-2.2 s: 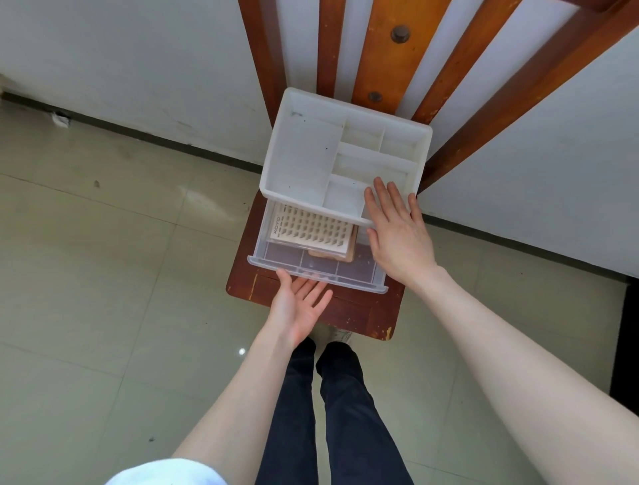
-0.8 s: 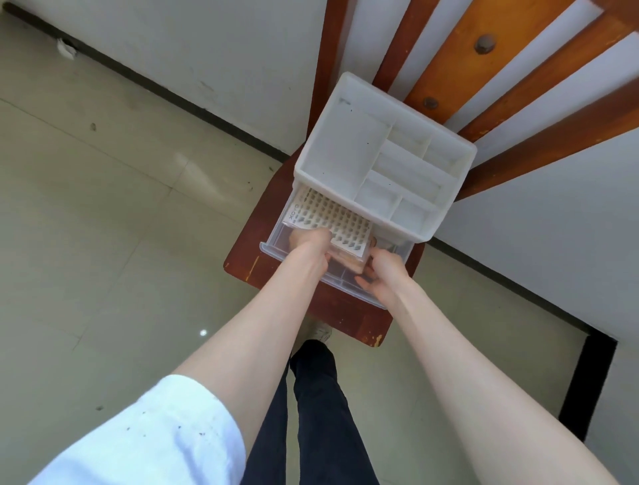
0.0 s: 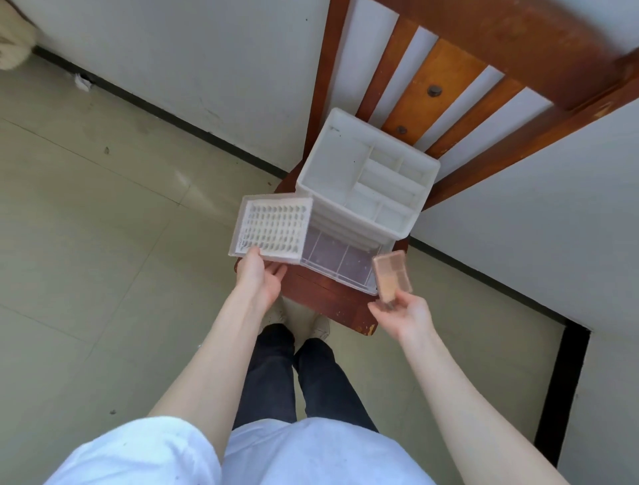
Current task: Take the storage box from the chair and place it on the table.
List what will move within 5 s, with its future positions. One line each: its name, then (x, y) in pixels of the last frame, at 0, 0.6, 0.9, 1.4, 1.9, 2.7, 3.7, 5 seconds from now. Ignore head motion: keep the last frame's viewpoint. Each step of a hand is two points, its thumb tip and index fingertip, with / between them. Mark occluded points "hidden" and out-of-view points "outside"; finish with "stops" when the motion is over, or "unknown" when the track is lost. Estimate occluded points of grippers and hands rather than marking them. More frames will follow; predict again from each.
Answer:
clear false eyelash box: (272, 228) (264, 209) (269, 188) (285, 179) (207, 232) hidden hidden hidden
tan four-pan makeup palette: (391, 276) (407, 270) (408, 255) (418, 254) (329, 204) hidden hidden hidden
clear plastic drawer: (334, 260) (336, 249) (338, 230) (341, 225) hidden hidden hidden hidden
left hand: (261, 248)/(265, 244) (257, 236)/(264, 227) (267, 212)/(273, 205) (278, 202)/(287, 200) (163, 244)/(183, 239) unknown
right hand: (388, 295)/(381, 291) (401, 285)/(393, 282) (399, 271)/(388, 265) (407, 266)/(403, 256) (347, 213)/(345, 200) unknown

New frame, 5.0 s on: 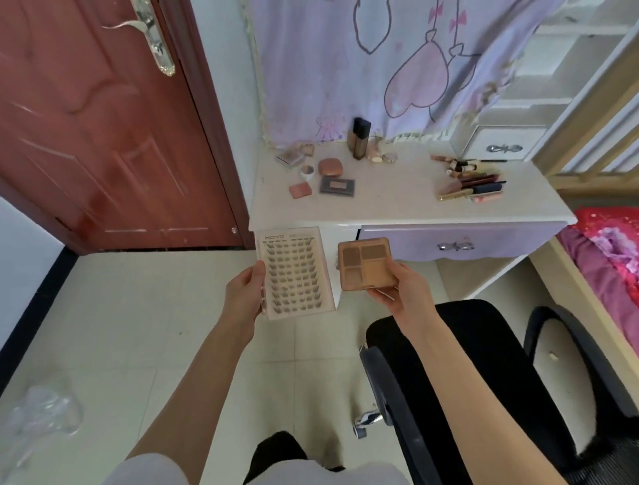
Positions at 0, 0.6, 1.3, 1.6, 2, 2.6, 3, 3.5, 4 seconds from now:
clear false eyelash box: (295, 273) (287, 171) (300, 164) (302, 163) (317, 158) (431, 166) (517, 199) (535, 194) (529, 179)
tan four-pan makeup palette: (365, 264) (342, 174) (338, 180) (336, 183) (339, 173) stops
left hand: (262, 262)/(275, 263) (267, 162)/(274, 166) (283, 155)/(288, 161) (285, 154)/(290, 159) (300, 147)/(306, 154) (398, 155)/(400, 161) (424, 193)/(425, 177) (425, 198)/(424, 178) (423, 190)/(423, 179)
right hand: (385, 258)/(377, 260) (354, 172)/(349, 175) (349, 178)/(344, 184) (350, 181)/(349, 183) (348, 160)/(343, 166) (444, 177)/(439, 175) (522, 213)/(518, 208) (539, 208)/(540, 202) (525, 187)/(534, 192)

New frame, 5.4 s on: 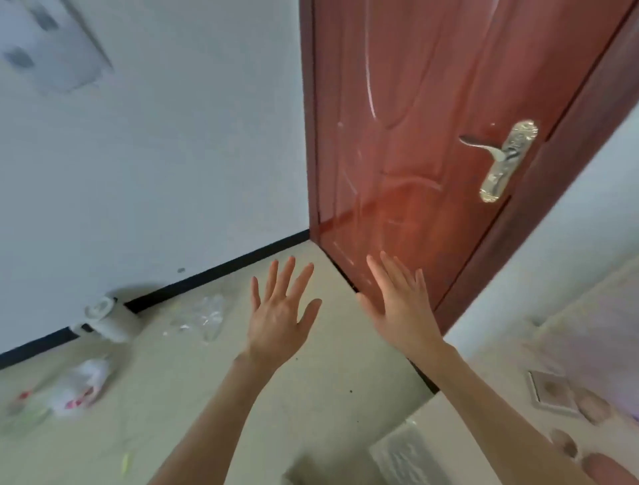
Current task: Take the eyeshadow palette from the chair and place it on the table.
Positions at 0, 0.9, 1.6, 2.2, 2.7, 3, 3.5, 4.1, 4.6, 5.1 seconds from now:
left hand: (318, 299)/(309, 260) outside unknown
right hand: (358, 289)/(367, 255) outside unknown

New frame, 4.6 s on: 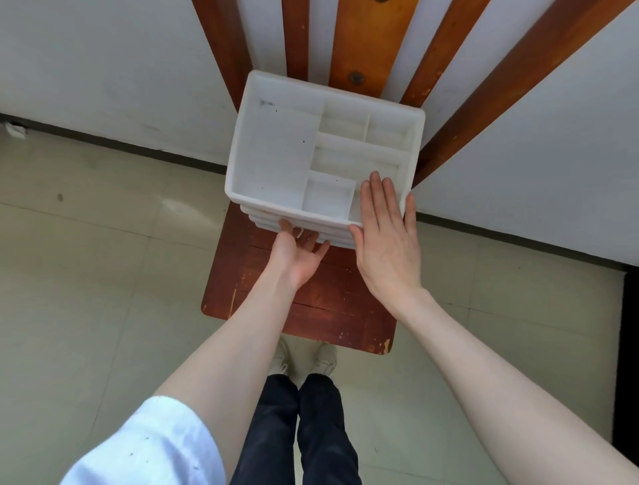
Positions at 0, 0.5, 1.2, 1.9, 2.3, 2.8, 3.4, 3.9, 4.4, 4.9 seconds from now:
clear plastic drawer: (302, 238) (303, 255) (298, 275) stops
dark nine-pan eyeshadow palette: hidden hidden (337, 252) (342, 253) (335, 259) (327, 274) (362, 287) (365, 289) (369, 295) (374, 305)
small pink eyeshadow palette: hidden (260, 247) (260, 247) (260, 247) (272, 254) (287, 263) (304, 272) (328, 273) (325, 288) (214, 308)
white translucent eyeshadow palette: hidden (304, 245) (304, 245) (304, 245) (304, 245) (304, 245) (304, 245) (340, 252) (336, 264) (238, 293)
left hand: (289, 216)/(308, 219) (277, 267)/(298, 270) (283, 303)/(292, 304) (307, 277)/(304, 258) (275, 265)/(295, 229) (287, 260)/(289, 252) (310, 253)/(307, 250) (331, 251)/(328, 249) (325, 262)/(314, 251) (218, 295)/(227, 281)
right hand: (357, 221)/(371, 182) (356, 220)/(368, 181) (355, 233)/(366, 194) (323, 281)/(331, 259) (333, 277)/(339, 237) (334, 276)/(338, 255) (374, 281)/(375, 275) (378, 286)/(379, 280) (380, 293)/(374, 285) (373, 320)/(360, 308)

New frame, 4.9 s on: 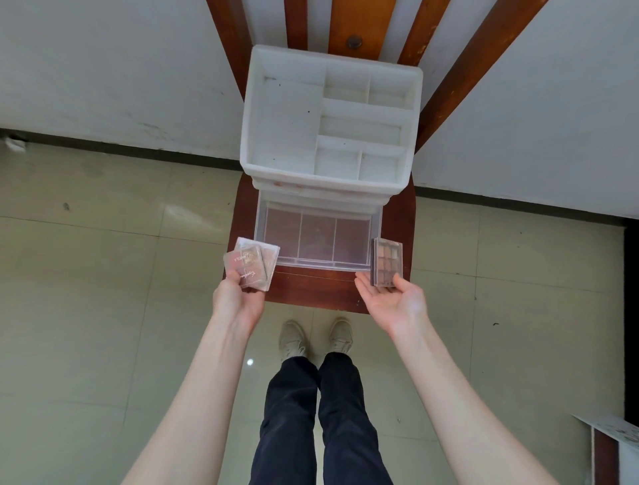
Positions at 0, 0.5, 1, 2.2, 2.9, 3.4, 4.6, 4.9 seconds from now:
clear plastic drawer: (318, 240) (320, 210) (322, 209) hidden hidden hidden hidden hidden
dark nine-pan eyeshadow palette: (387, 263) (389, 219) (384, 224) hidden hidden hidden hidden hidden
small pink eyeshadow palette: (245, 266) (250, 205) (251, 210) hidden hidden hidden hidden hidden
white translucent eyeshadow palette: (260, 262) (264, 204) (263, 214) hidden hidden hidden hidden hidden
left hand: (239, 269)/(246, 257) (242, 212)/(258, 198) (251, 223)/(259, 207) unknown
right hand: (388, 276)/(374, 269) (389, 232)/(375, 221) (388, 232)/(376, 219) unknown

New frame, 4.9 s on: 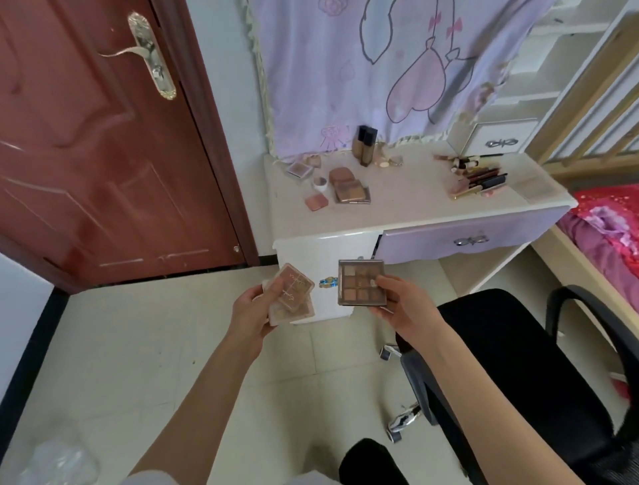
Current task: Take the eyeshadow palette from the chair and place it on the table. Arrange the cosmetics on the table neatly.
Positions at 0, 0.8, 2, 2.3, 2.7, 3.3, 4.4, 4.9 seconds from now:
dark nine-pan eyeshadow palette: (361, 283) (344, 216) (334, 216) (334, 216) (334, 216) (334, 216) (334, 216) hidden
small pink eyeshadow palette: (291, 288) (305, 207) (292, 189) (293, 189) (310, 168) (342, 131) hidden hidden
white translucent eyeshadow palette: (292, 305) (306, 220) (308, 204) (308, 204) (308, 204) hidden hidden hidden
left hand: (283, 279)/(283, 282) (299, 209)/(302, 215) (285, 189)/(282, 195) (290, 194)/(280, 193) (327, 144)/(322, 144) (423, 104)/(417, 99) (439, 180)/(435, 172) (437, 180)/(436, 174)
right hand: (374, 280)/(369, 275) (350, 214)/(350, 213) (354, 187)/(354, 193) (345, 178)/(347, 181) (368, 155)/(375, 148) (434, 109)/(433, 98) (484, 162)/(479, 154) (521, 190)/(518, 181)

